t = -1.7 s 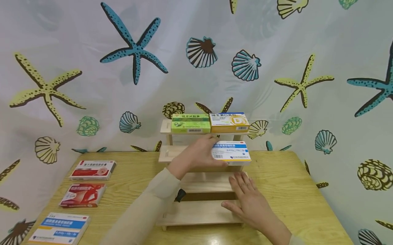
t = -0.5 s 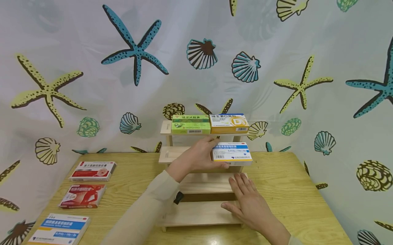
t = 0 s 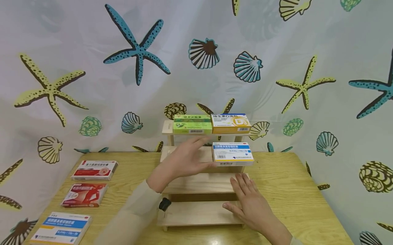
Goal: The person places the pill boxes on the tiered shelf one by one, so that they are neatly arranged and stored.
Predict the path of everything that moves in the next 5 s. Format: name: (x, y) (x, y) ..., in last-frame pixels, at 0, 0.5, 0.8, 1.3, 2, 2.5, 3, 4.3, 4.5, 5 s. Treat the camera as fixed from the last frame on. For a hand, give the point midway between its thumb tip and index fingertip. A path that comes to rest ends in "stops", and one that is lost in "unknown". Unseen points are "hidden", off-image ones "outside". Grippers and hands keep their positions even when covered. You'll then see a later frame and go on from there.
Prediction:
red pill box with a figure: (84, 195) (84, 195) (84, 195) (84, 195) (84, 195) (84, 195) (86, 195) (90, 195) (91, 195) (92, 192)
left hand: (203, 148) (174, 148) (157, 153) (133, 163) (102, 177) (83, 181) (80, 184) (86, 188) (87, 189) (87, 186)

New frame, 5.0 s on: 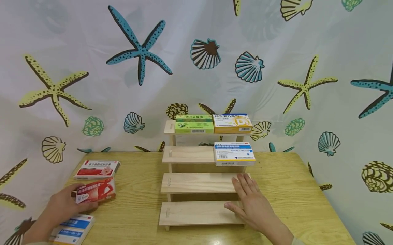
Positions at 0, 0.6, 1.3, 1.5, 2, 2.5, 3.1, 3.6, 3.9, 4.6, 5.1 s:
red pill box with a figure: (95, 191) (107, 178) (121, 168) (125, 167) (134, 163) (152, 159) (170, 153) (180, 152) (184, 152) (191, 153) (192, 153)
left hand: (90, 186) (100, 175) (116, 165) (118, 163) (128, 160) (142, 156) (158, 150) (167, 149) (171, 148) (177, 150) (178, 150)

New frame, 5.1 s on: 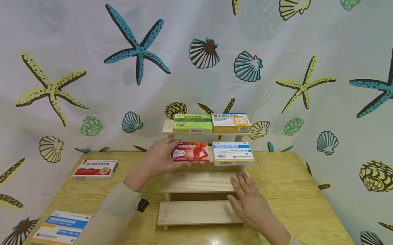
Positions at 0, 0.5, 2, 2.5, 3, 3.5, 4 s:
left hand: (177, 149) (178, 149) (172, 148) (146, 156) (120, 171) (94, 184) (79, 195)

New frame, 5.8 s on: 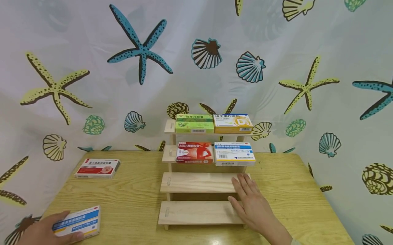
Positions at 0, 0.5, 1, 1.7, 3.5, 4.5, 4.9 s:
blue and white pill box with yellow stripe: (76, 225) (82, 221) (88, 217) (113, 201) (178, 187) (200, 184) (204, 184)

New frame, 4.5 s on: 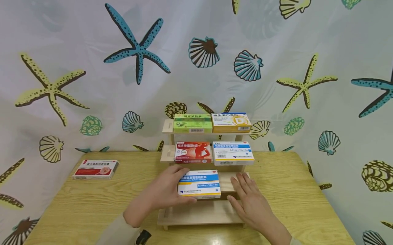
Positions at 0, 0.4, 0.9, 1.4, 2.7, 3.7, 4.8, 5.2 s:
left hand: (183, 178) (187, 178) (187, 177) (187, 176) (152, 168) (108, 163) (94, 167) (91, 171)

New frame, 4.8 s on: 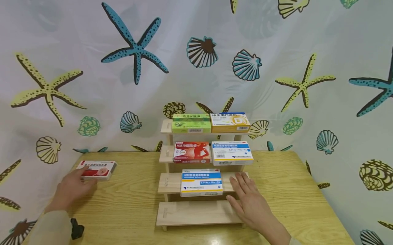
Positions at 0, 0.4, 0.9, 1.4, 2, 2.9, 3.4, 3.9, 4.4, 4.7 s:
white pill box with red stripe: (95, 169) (94, 167) (95, 167) (98, 167) (98, 167) (95, 173) (92, 175) (102, 181) (112, 195) (119, 204)
left hand: (92, 168) (89, 172) (90, 165) (90, 168) (92, 171) (88, 174) (84, 175) (90, 182) (99, 195) (105, 201)

